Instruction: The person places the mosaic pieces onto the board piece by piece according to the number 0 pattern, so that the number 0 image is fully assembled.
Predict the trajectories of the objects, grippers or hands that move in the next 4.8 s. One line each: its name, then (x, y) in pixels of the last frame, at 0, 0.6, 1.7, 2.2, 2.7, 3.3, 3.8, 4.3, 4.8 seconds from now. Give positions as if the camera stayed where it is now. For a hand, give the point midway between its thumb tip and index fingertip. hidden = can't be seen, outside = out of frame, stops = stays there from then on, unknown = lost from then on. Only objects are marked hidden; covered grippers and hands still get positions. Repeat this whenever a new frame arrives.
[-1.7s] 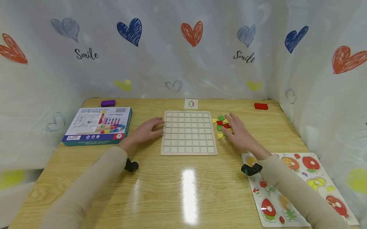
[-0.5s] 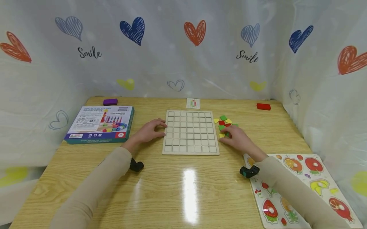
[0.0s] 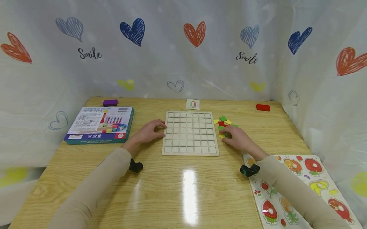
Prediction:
yellow quarter-circle mosaic piece: (222, 136) (221, 135) (195, 120) (181, 118) stops
right hand: (220, 136) (219, 136) (193, 121) (180, 118) (181, 119) (182, 119) (185, 116) (215, 118) (232, 127)

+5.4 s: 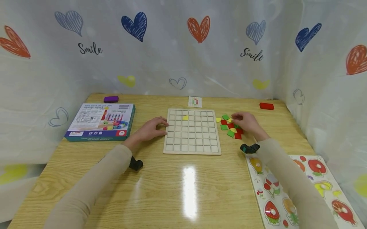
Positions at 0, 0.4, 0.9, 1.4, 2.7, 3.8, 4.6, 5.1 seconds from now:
yellow quarter-circle mosaic piece: (230, 120) (232, 119) (238, 117) (239, 117) (203, 120) (197, 118) stops
right hand: (231, 119) (232, 117) (236, 117) (237, 118) (200, 121) (196, 117) stops

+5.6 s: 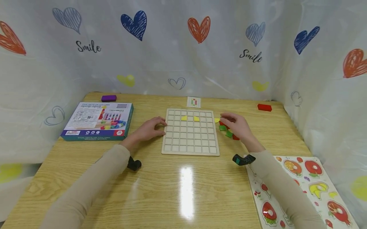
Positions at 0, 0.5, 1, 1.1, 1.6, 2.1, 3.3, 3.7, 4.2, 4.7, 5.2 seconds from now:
red square mosaic piece: (238, 132) (238, 132) (238, 132) (238, 131) (238, 132) (240, 131) (202, 116) (194, 117) (190, 118) stops
right hand: (220, 117) (240, 128) (239, 131) (238, 132) (238, 132) (239, 131) (201, 117) (193, 117) (188, 118) (189, 118) (191, 115)

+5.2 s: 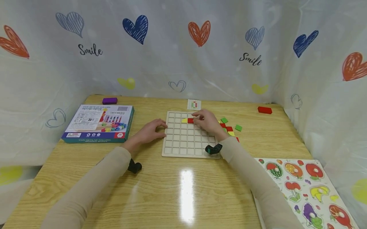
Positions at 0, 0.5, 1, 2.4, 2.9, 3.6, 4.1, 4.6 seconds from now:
red square mosaic piece: (237, 139) (237, 139) (237, 139) (236, 141) (237, 140) (229, 131) (208, 127) (198, 126)
right hand: (192, 118) (215, 121) (238, 133) (235, 141) (236, 140) (228, 131) (208, 127) (197, 126)

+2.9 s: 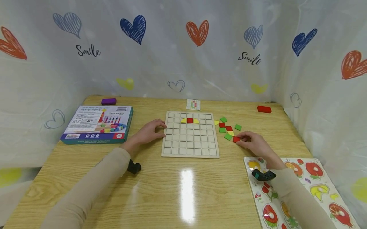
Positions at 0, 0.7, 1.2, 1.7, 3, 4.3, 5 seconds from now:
red square mosaic piece: (236, 139) (228, 131) (207, 127) (197, 126) stops
right hand: (236, 140) (228, 131) (207, 127) (197, 125) (198, 125) (232, 127) (232, 128)

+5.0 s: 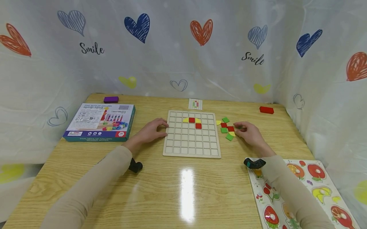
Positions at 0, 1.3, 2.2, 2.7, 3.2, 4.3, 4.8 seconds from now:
red square mosaic piece: (231, 128) (234, 130) (233, 128) (216, 129) (201, 131) stops
right hand: (234, 128) (233, 131) (232, 129) (215, 129) (200, 131) stops

